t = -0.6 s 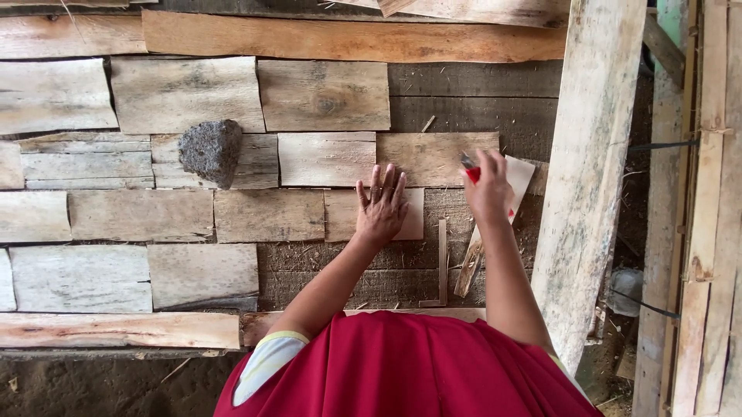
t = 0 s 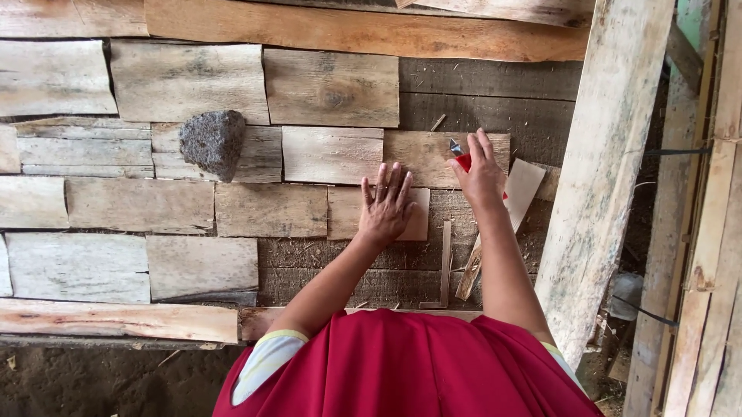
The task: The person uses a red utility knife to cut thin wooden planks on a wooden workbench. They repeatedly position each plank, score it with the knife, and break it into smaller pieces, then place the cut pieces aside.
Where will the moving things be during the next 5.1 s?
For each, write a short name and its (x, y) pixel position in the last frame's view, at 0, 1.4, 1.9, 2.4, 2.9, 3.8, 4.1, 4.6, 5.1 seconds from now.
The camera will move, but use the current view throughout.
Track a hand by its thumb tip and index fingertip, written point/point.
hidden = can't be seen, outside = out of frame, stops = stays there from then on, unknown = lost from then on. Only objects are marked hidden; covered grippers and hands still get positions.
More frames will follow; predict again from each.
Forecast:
red utility knife: (461, 158) (431, 212) (512, 218) (523, 224) (468, 279) (475, 292) (536, 289) (606, 276) (672, 343)
small pale rectangular wood piece: (522, 190) (522, 190) (519, 201) (527, 211) (439, 264) (432, 294) (460, 294) (483, 290) (506, 301)
long pale plank with gray stains: (606, 174) (606, 174) (606, 174) (606, 174) (606, 174) (606, 174) (606, 174) (567, 198) (589, 245)
narrow splintered wood scrap: (470, 268) (470, 268) (470, 268) (470, 268) (503, 333) (527, 277) stops
left hand: (414, 204)/(410, 172) (394, 235)/(396, 207) (395, 235)/(397, 208) (397, 233)/(396, 209) (421, 253)/(422, 239) (414, 278)/(416, 265) (436, 279)/(442, 269) (457, 267)/(467, 258) (482, 274)/(488, 268)
right hand: (449, 164)/(469, 137) (423, 218)/(432, 200) (495, 226)/(531, 215) (515, 230)/(526, 227) (448, 276)/(452, 275) (451, 296)/(469, 273) (535, 287)/(535, 281) (599, 274)/(607, 271) (655, 340)/(654, 335)

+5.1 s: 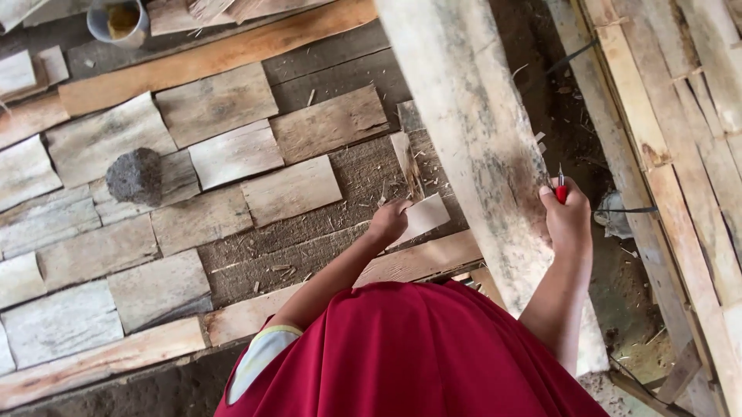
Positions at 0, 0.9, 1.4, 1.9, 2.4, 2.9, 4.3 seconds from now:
red utility knife: (561, 190) (421, 202) (420, 285) (484, 229) (498, 221) (493, 235) (378, 228)
small pale rectangular wood piece: (420, 219) (339, 279) (356, 271) (406, 279) (399, 234) (382, 232) (352, 222)
long pale plank with gray stains: (478, 145) (363, 218) (361, 206) (436, 192) (450, 187) (443, 193) (443, 193)
left hand: (405, 211)/(412, 205) (346, 254)/(359, 276) (358, 244)/(373, 271) (417, 263)/(424, 269) (388, 230)/(394, 222) (371, 232)/(374, 228) (361, 250)/(354, 221)
right hand: (545, 193)/(547, 191) (423, 199)/(412, 187) (414, 244)/(407, 245) (484, 200)/(487, 204) (495, 194)/(501, 198) (469, 215)/(475, 224) (367, 231)/(369, 219)

